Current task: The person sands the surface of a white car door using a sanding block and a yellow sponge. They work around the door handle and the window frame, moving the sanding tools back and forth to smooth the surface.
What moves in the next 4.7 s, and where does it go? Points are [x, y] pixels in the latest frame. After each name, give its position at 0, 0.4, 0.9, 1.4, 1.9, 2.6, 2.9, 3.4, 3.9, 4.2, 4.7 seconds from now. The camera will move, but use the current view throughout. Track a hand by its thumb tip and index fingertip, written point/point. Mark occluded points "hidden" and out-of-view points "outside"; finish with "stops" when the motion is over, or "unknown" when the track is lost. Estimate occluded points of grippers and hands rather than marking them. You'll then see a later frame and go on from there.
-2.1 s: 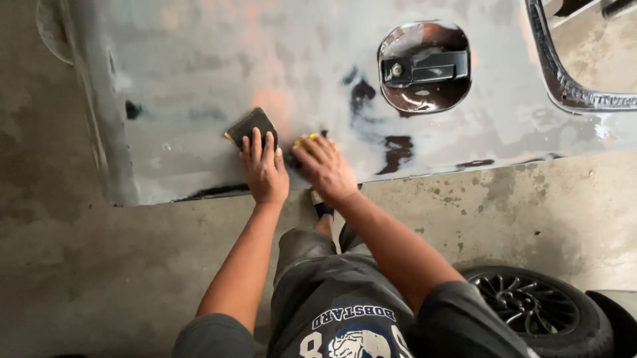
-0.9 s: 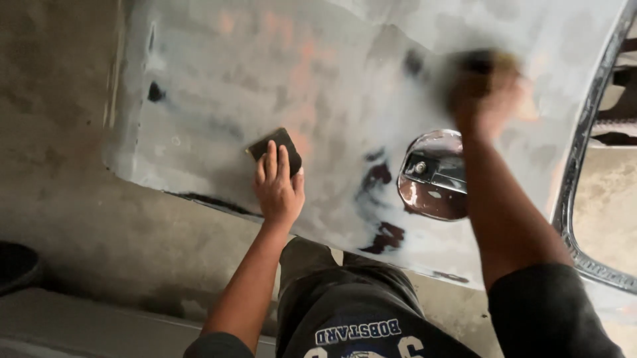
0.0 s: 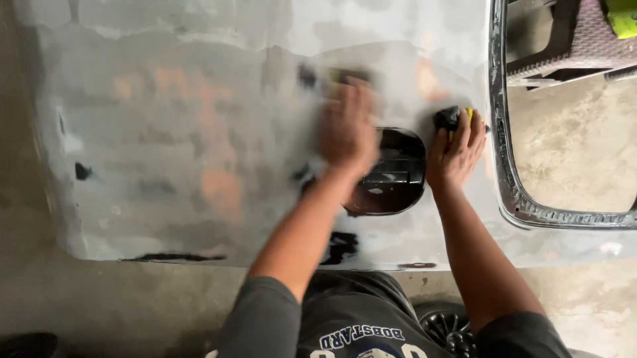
dark sandpaper sanding block: [349, 86] [285, 93] [314, 84] [347, 91] [348, 90] [395, 98] [357, 87] [317, 100] [317, 121] [231, 112] [226, 119]
yellow and black sponge: [456, 120] [460, 118] [467, 122] [467, 123] [463, 126] [462, 129] [462, 129] [460, 130] [466, 125] [470, 121] [473, 118]
left hand: [370, 118]/[367, 89] [310, 110]/[299, 83] [331, 106]/[323, 77] [368, 123]/[363, 95] [366, 115]/[357, 89] [391, 132]/[406, 108] [373, 115]/[369, 84] [370, 133]/[372, 98] [331, 142]/[326, 119] [276, 128]/[260, 107] [257, 132]/[240, 117]
right hand: [442, 131]/[463, 109] [445, 129]/[468, 108] [450, 131]/[477, 112] [450, 131]/[478, 113] [446, 136]/[474, 117] [443, 138]/[469, 121] [445, 139]/[470, 121] [442, 139]/[468, 121] [449, 134]/[477, 117] [453, 131]/[481, 113] [457, 127]/[485, 109]

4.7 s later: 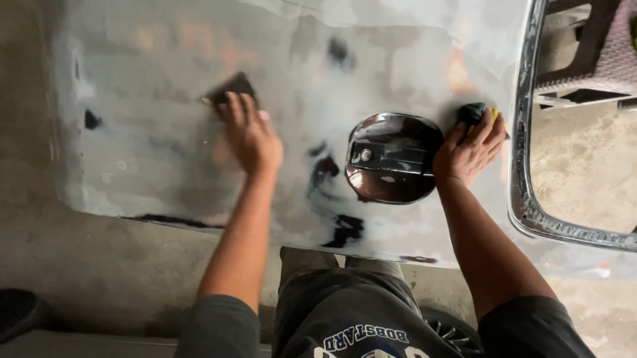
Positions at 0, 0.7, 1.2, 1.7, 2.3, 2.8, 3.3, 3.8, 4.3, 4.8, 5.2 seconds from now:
dark sandpaper sanding block: [231, 95] [318, 170] [219, 174] [219, 172] [226, 154] [335, 216] [336, 215] [340, 204] [314, 207] [280, 210] [338, 234]
yellow and black sponge: [478, 115] [457, 53] [291, 192] [272, 171] [290, 188] [401, 220] [401, 208] [390, 193] [403, 190] stops
left hand: [261, 112]/[245, 95] [323, 205]/[327, 179] [244, 193]/[228, 173] [243, 192]/[229, 170] [252, 177]/[239, 153] [318, 237]/[339, 230] [322, 245]/[342, 234] [332, 229]/[348, 210] [315, 241]/[320, 218] [286, 236]/[290, 214] [332, 259]/[342, 243]
right hand: [461, 124]/[491, 107] [433, 68]/[466, 37] [301, 206]/[280, 193] [285, 196]/[271, 177] [298, 211]/[279, 191] [386, 231]/[401, 212] [387, 224]/[398, 201] [374, 210]/[384, 187] [382, 201]/[399, 181] stops

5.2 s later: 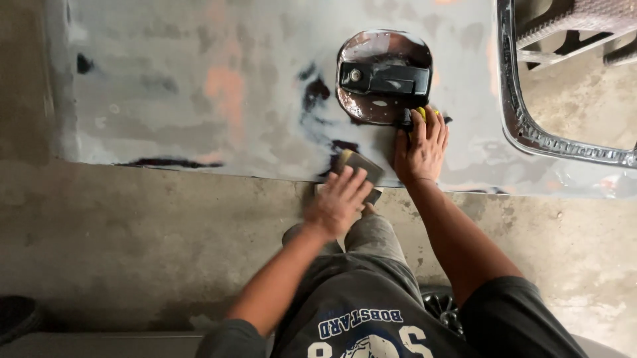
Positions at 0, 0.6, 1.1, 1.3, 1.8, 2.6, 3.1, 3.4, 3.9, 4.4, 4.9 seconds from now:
dark sandpaper sanding block: [358, 170] [317, 138] [345, 140] [278, 115] [285, 105] [343, 118] [299, 128] [269, 153] [253, 152] [248, 144] [343, 145]
yellow and black sponge: [419, 116] [418, 119] [422, 115] [423, 116] [422, 115] [420, 113] [424, 116] [303, 110] [331, 44] [394, 151] [452, 136]
left hand: [354, 199]/[364, 178] [327, 166]/[329, 140] [354, 175]/[359, 150] [311, 132]/[296, 109] [314, 122]/[305, 97] [352, 148]/[357, 122] [315, 156]/[317, 134] [294, 170]/[281, 149] [279, 172]/[263, 148] [277, 163]/[262, 139] [340, 172]/[347, 149]
right hand: [401, 132]/[414, 110] [401, 134]/[415, 111] [401, 132]/[416, 109] [402, 131]/[417, 108] [402, 131]/[415, 110] [403, 129]/[414, 109] [405, 129]/[421, 109] [298, 137]/[291, 108] [319, 72]/[318, 37] [390, 166]/[386, 148] [440, 152]/[453, 128]

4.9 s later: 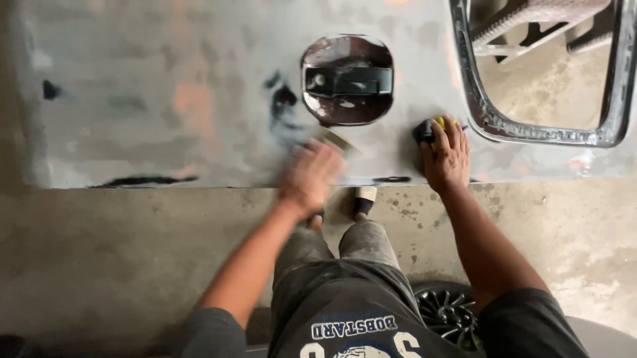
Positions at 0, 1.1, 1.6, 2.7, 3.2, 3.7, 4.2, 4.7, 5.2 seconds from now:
dark sandpaper sanding block: [329, 147] [317, 129] [362, 128] [420, 165] [405, 153] [389, 100] [373, 80] [377, 92] [395, 140]
yellow and black sponge: [434, 130] [426, 130] [433, 130] [476, 128] [479, 126] stops
left hand: [329, 174]/[334, 150] [339, 148]/[334, 125] [382, 140]/[369, 121] [407, 191]/[425, 175] [398, 180]/[409, 162] [390, 126]/[395, 105] [386, 109]/[396, 82] [403, 107]/[393, 81] [387, 165]/[400, 144]
right hand: [425, 146]/[435, 122] [419, 147]/[426, 123] [424, 150]/[430, 124] [464, 137]/[480, 121] [468, 137]/[484, 120] stops

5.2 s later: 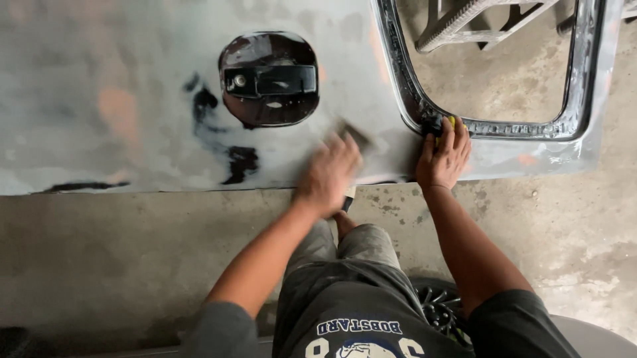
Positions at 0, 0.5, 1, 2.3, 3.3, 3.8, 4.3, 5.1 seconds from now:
dark sandpaper sanding block: [349, 141] [261, 139] [261, 139] [367, 139] [378, 138] [405, 143] [445, 153] [320, 147]
yellow and black sponge: [440, 125] [304, 122] [469, 143] [476, 150] [506, 145] stops
left hand: [342, 167]/[354, 146] [280, 165]/[268, 138] [281, 167]/[271, 138] [375, 163]/[382, 138] [388, 161]/[390, 134] [414, 165]/[417, 142] [452, 173]/[455, 165] [338, 161]/[335, 134]
right hand: [430, 136]/[445, 118] [305, 147]/[307, 113] [449, 141]/[481, 136] [473, 168]/[480, 140] [497, 160]/[512, 134] stops

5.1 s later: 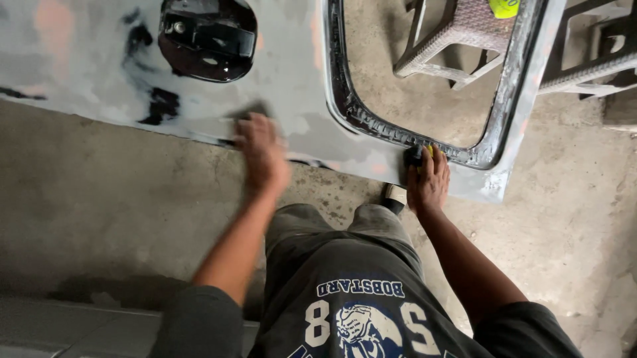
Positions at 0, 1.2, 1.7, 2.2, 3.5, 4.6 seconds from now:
dark sandpaper sanding block: [253, 123] [235, 119] [309, 123] [288, 86] [295, 101] [247, 108]
yellow and black sponge: [422, 154] [275, 103] [421, 162] [376, 130] [365, 131] [302, 78]
left hand: [269, 142]/[268, 114] [260, 136]/[249, 117] [323, 135]/[326, 125] [301, 99]/[296, 77] [321, 133]/[317, 106] [285, 134]/[265, 109]
right hand: [411, 168]/[425, 147] [277, 131]/[269, 99] [411, 174]/[414, 162] [364, 144]/[375, 121] [359, 149]/[365, 123] [306, 98]/[298, 70]

